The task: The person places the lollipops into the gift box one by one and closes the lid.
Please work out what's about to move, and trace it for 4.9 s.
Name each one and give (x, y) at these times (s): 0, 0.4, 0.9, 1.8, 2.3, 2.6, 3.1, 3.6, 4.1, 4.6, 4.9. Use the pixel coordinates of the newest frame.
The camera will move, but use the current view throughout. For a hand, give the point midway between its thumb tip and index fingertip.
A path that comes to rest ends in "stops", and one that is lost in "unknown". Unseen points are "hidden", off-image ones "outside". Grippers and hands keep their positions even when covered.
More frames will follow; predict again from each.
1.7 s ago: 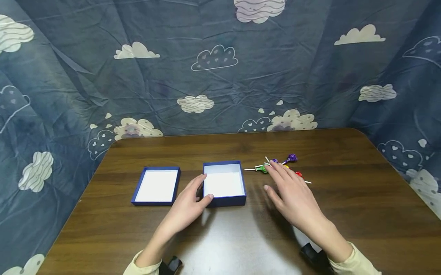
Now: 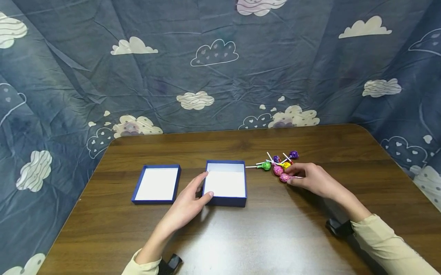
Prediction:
pink lollipop: (285, 178) (285, 177) (284, 179) (273, 175) (262, 174) (256, 173) (243, 169) (229, 166) (219, 169) (214, 171) (213, 173)
right hand: (291, 176) (288, 177) (288, 179) (277, 175) (266, 175) (260, 174) (249, 169) (234, 167) (224, 170) (220, 172) (219, 173)

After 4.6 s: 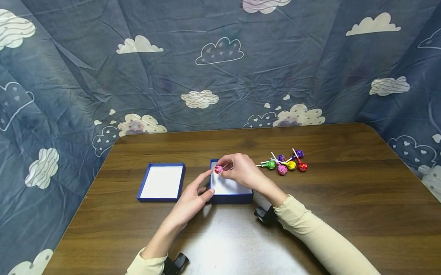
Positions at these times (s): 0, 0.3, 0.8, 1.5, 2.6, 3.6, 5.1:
pink lollipop: (282, 170) (282, 170) (282, 170) (282, 170) (282, 170) (282, 170) (268, 178)
right hand: (225, 171) (224, 172) (221, 172) (222, 171) (239, 168) (284, 167) (275, 179)

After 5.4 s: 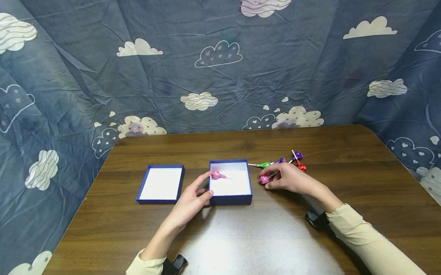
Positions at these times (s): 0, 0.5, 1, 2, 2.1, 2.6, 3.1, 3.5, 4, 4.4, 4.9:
pink lollipop: (265, 180) (266, 177) (262, 167) (233, 163) (229, 163) (216, 176) (217, 177) (215, 179) stops
right hand: (269, 181) (269, 180) (265, 169) (237, 164) (233, 165) (222, 176) (222, 178) (224, 179) (224, 179) (224, 179) (226, 175)

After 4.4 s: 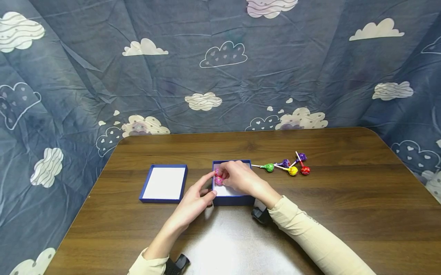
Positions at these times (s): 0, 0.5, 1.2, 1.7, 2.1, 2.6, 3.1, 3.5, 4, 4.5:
green lollipop: (269, 167) (269, 167) (269, 167) (269, 167) (269, 167) (269, 171) (266, 177) (263, 171) (263, 167) (261, 166)
right hand: (227, 180) (230, 176) (244, 165) (269, 161) (274, 166) (273, 172) (271, 177) (267, 172) (267, 169) (262, 168)

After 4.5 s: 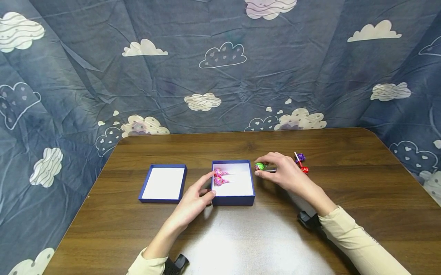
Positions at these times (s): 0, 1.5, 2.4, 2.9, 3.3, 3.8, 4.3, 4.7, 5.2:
green lollipop: (260, 166) (222, 179) (218, 184) (218, 187) stops
right hand: (261, 168) (227, 181) (223, 187) (225, 188) (225, 188) (227, 182) (240, 170) (261, 167) (284, 169)

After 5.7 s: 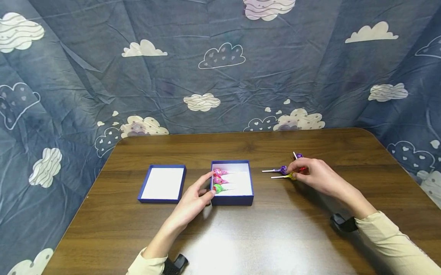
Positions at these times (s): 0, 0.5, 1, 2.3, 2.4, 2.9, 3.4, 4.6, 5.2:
yellow lollipop: (293, 176) (292, 183) (290, 190) (281, 182) (279, 182) (271, 180) (259, 175) (223, 181) (219, 188)
right hand: (296, 174) (295, 184) (294, 192) (284, 184) (282, 184) (274, 180) (263, 175) (229, 183) (228, 189)

